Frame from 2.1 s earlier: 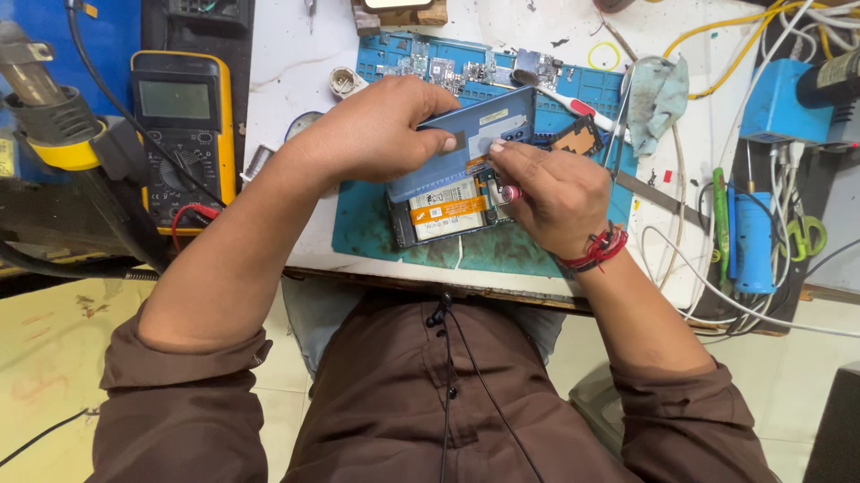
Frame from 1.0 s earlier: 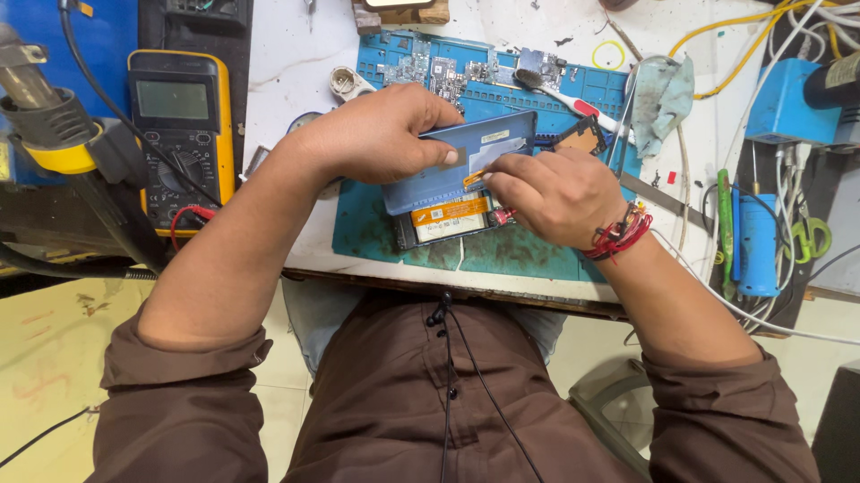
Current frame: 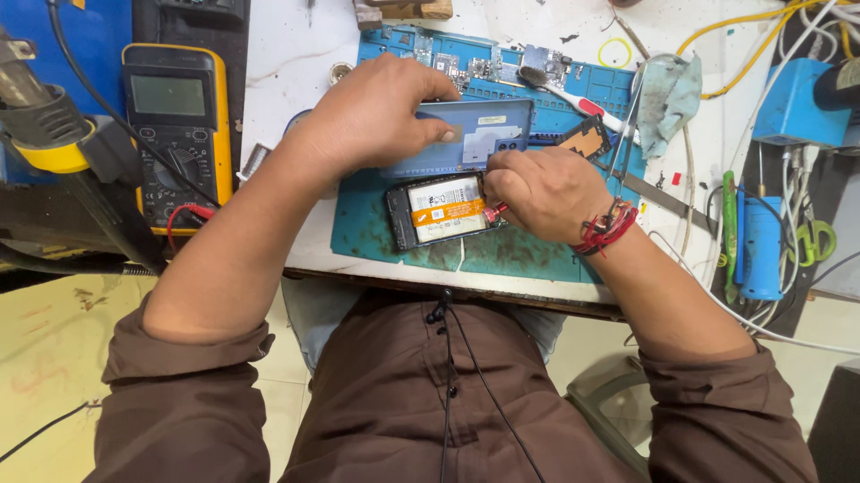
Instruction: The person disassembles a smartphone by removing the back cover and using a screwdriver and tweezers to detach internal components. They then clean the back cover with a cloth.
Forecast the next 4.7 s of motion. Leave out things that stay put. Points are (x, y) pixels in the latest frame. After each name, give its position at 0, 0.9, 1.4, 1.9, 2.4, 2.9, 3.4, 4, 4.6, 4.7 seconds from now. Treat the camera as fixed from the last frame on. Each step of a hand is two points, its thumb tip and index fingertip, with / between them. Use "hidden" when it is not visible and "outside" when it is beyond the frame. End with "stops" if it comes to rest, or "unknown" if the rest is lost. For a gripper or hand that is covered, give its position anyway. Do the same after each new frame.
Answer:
blue phone back cover: (460, 137) (445, 138) (445, 138) (445, 138) (445, 138) (445, 138) (449, 140) (471, 164) (473, 168) (474, 170)
red precision screwdriver: (494, 211) (498, 211) (538, 168) (539, 163) (537, 164) (537, 159) (617, 220) (546, 228) (543, 229) (565, 241)
left hand: (447, 131)/(454, 96) (480, 242)/(470, 175) (488, 252)/(474, 174) (491, 243)/(479, 175) (494, 240)/(477, 174) (493, 240)/(478, 173) (432, 174)/(415, 92) (442, 173)/(440, 161) (444, 176)/(445, 165) (446, 181)/(443, 171)
right hand: (496, 200)/(494, 180) (501, 204)/(491, 184) (507, 173)/(528, 167) (497, 170)/(529, 170) (492, 170)/(527, 171) (492, 173)/(532, 169) (673, 197)/(600, 197) (519, 206)/(524, 201) (516, 206)/(523, 202) (534, 209)/(542, 209)

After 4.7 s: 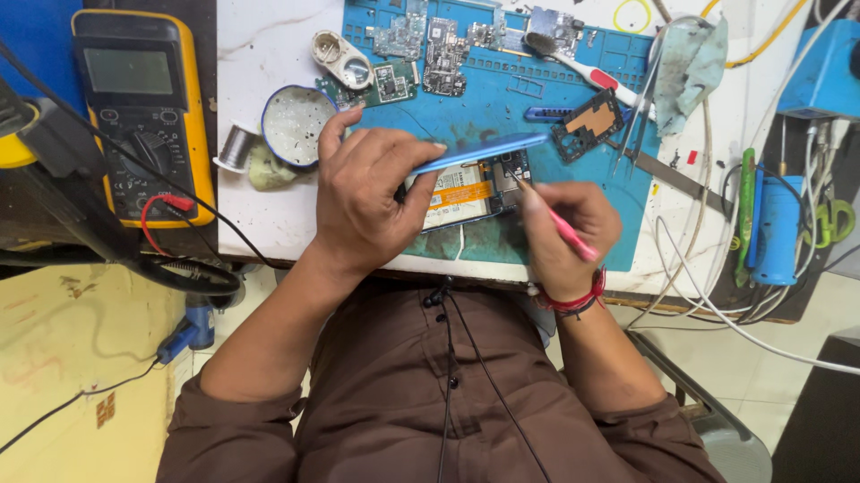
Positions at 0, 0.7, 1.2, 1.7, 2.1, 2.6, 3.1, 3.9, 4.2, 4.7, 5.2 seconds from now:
blue phone back cover: (468, 154) (465, 190) (492, 146) (502, 157) (481, 169) (483, 177) (486, 183) (468, 154) stops
opened smartphone body: (461, 193) (466, 205) (500, 166) (469, 171) (448, 182) (449, 188) (444, 196) (439, 210) (444, 215) stops
red precision screwdriver: (563, 228) (623, 234) (631, 230) (520, 224) (517, 242) (530, 267) (509, 296) (531, 264) (530, 259) (524, 254) (527, 251)
left hand: (438, 166)/(435, 155) (448, 243)/(447, 170) (443, 176)/(444, 168) (452, 181)/(460, 137) (482, 217)/(460, 126) (488, 224)/(455, 122) (490, 229)/(434, 129) (489, 235)/(415, 135) (491, 240)/(417, 147) (499, 240)/(413, 150) (501, 244)/(418, 153)
right hand: (531, 195)/(539, 194) (677, 224)/(624, 217) (702, 240)/(630, 207) (483, 220)/(482, 191) (472, 250)/(476, 208) (497, 250)/(505, 184) (499, 243)/(523, 210) (501, 209)/(514, 194) (510, 204)/(520, 189) (514, 196)/(524, 183) (516, 190)/(523, 178)

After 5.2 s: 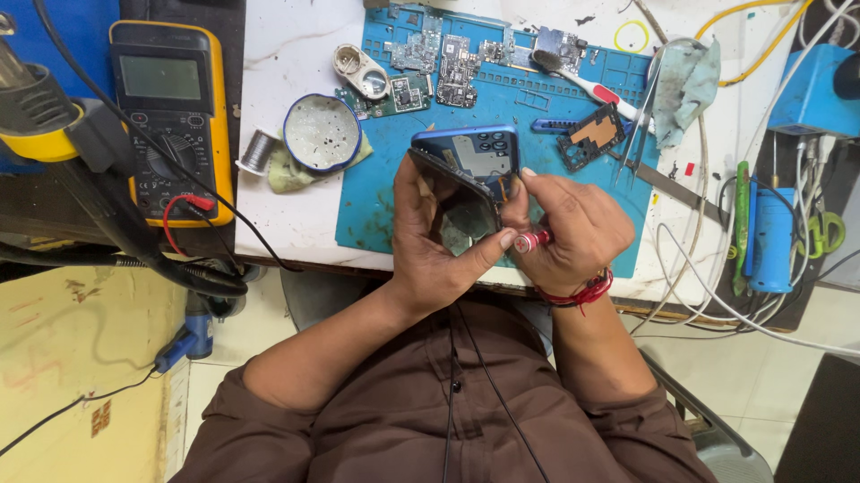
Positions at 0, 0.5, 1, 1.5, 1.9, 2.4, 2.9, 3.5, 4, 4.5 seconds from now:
blue phone back cover: (477, 154) (477, 156) (475, 156) (479, 158) (479, 158) (477, 158) (475, 158) (463, 195) (478, 205) (491, 200)
opened smartphone body: (458, 201) (460, 203) (458, 202) (460, 204) (460, 204) (459, 204) (456, 205) (448, 195) (462, 195) (490, 206)
red precision screwdriver: (532, 240) (524, 239) (531, 238) (525, 238) (525, 237) (524, 238) (524, 237) (544, 273) (608, 255) (623, 243)
left hand: (507, 234)/(430, 144) (511, 237)/(431, 149) (506, 232)/(426, 147) (512, 237)/(432, 148) (512, 234)/(432, 148) (511, 235)/(431, 147) (508, 235)/(429, 148) (447, 203)/(443, 123) (502, 203)/(505, 174) (487, 211)/(501, 150)
right hand: (521, 183)/(529, 170) (519, 181)/(527, 169) (515, 179)/(526, 169) (516, 179)/(527, 170) (516, 179)/(527, 170) (515, 180)/(526, 171) (512, 179)/(524, 171) (498, 275)/(499, 229) (575, 230)/(559, 218) (593, 210)/(575, 207)

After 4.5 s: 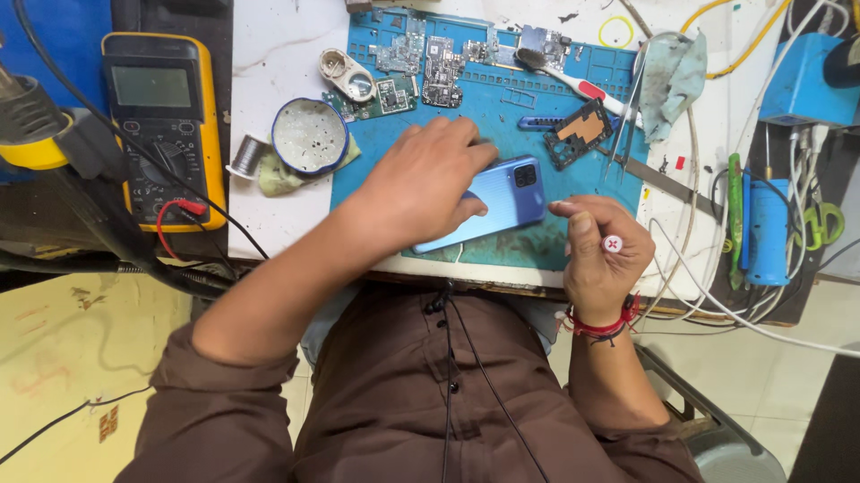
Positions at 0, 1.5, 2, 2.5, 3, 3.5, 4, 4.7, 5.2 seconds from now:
blue phone back cover: (484, 203) (476, 157) (476, 159) (457, 141) (438, 132) stops
opened smartphone body: (481, 209) (469, 209) (469, 209) (469, 209) (471, 208) (469, 217) (459, 226) (455, 223) (469, 223)
red precision screwdriver: (613, 244) (553, 208) (561, 209) (641, 229) (587, 227) (577, 207) (581, 199) stops
metal tweezers: (628, 110) (628, 110) (628, 110) (628, 110) (628, 110) (628, 110) (604, 129) (623, 201) (584, 242)
left hand: (478, 214)/(490, 153) (448, 168)/(435, 157) (447, 173)/(435, 160) (433, 181)/(400, 135) (467, 229)/(453, 184) (469, 258)/(457, 194) (455, 271)/(449, 203) (451, 261)/(446, 204) (496, 260)/(483, 210)
right hand: (582, 211)/(565, 209) (518, 208)/(506, 179) (542, 196)/(515, 177) (608, 213)/(596, 200) (581, 228)/(587, 202) (571, 228)/(580, 211) (591, 166)/(617, 163) (605, 209)/(615, 185) (549, 219)/(562, 201)

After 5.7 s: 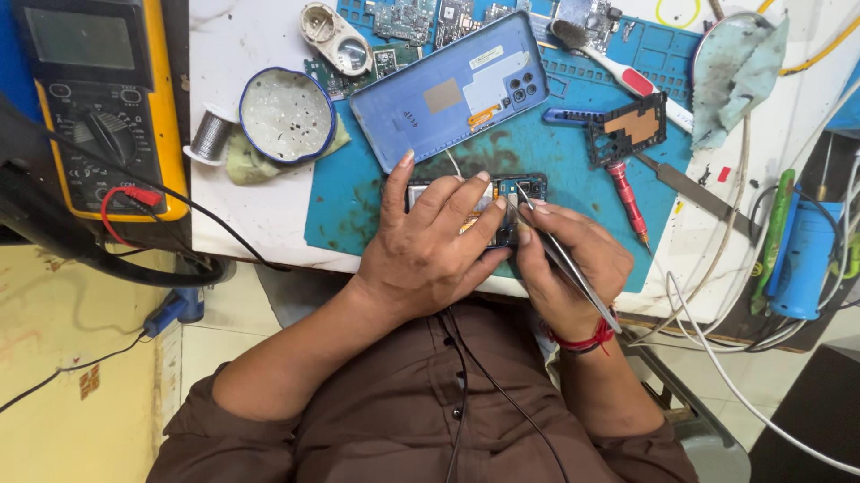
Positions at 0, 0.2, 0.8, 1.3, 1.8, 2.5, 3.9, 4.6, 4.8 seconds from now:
metal tweezers: (568, 262) (564, 261) (540, 276) (548, 274) (540, 275) stops
right hand: (527, 225)/(536, 209) (523, 223)/(534, 209) (512, 232)/(517, 216) (516, 229)/(520, 216) (513, 236)/(515, 218) stops

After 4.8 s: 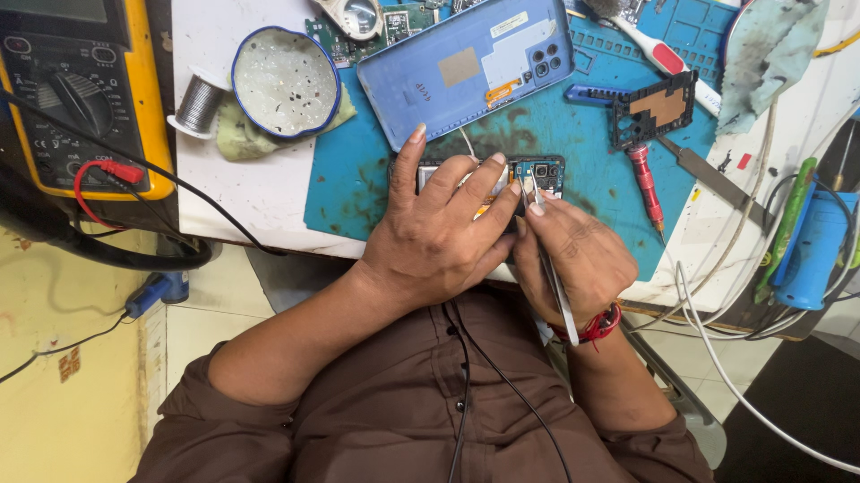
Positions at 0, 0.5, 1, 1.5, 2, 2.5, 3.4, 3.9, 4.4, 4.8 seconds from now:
opened smartphone body: (486, 193) (486, 192) (485, 191) (495, 195) (508, 194) stops
metal tweezers: (552, 263) (551, 259) (551, 247) (600, 269) (622, 271) (595, 265) (351, 181) (366, 191) (364, 197) (372, 200)
green-handled soldering iron: hidden hidden hidden hidden hidden hidden hidden hidden outside (765, 228)
left hand: (516, 230)/(509, 182) (514, 228)/(508, 181) (516, 234)/(508, 181) (509, 232)/(522, 206) (518, 264)/(493, 250) (519, 279)/(511, 267) (439, 177)/(430, 148) (455, 182)/(446, 152) (458, 190)/(446, 161) (462, 194)/(452, 165)
right hand: (527, 218)/(534, 205) (529, 215)/(535, 202) (529, 209)/(543, 191) (561, 242)/(583, 216) (580, 262)/(605, 246) (554, 270)/(584, 251) unknown

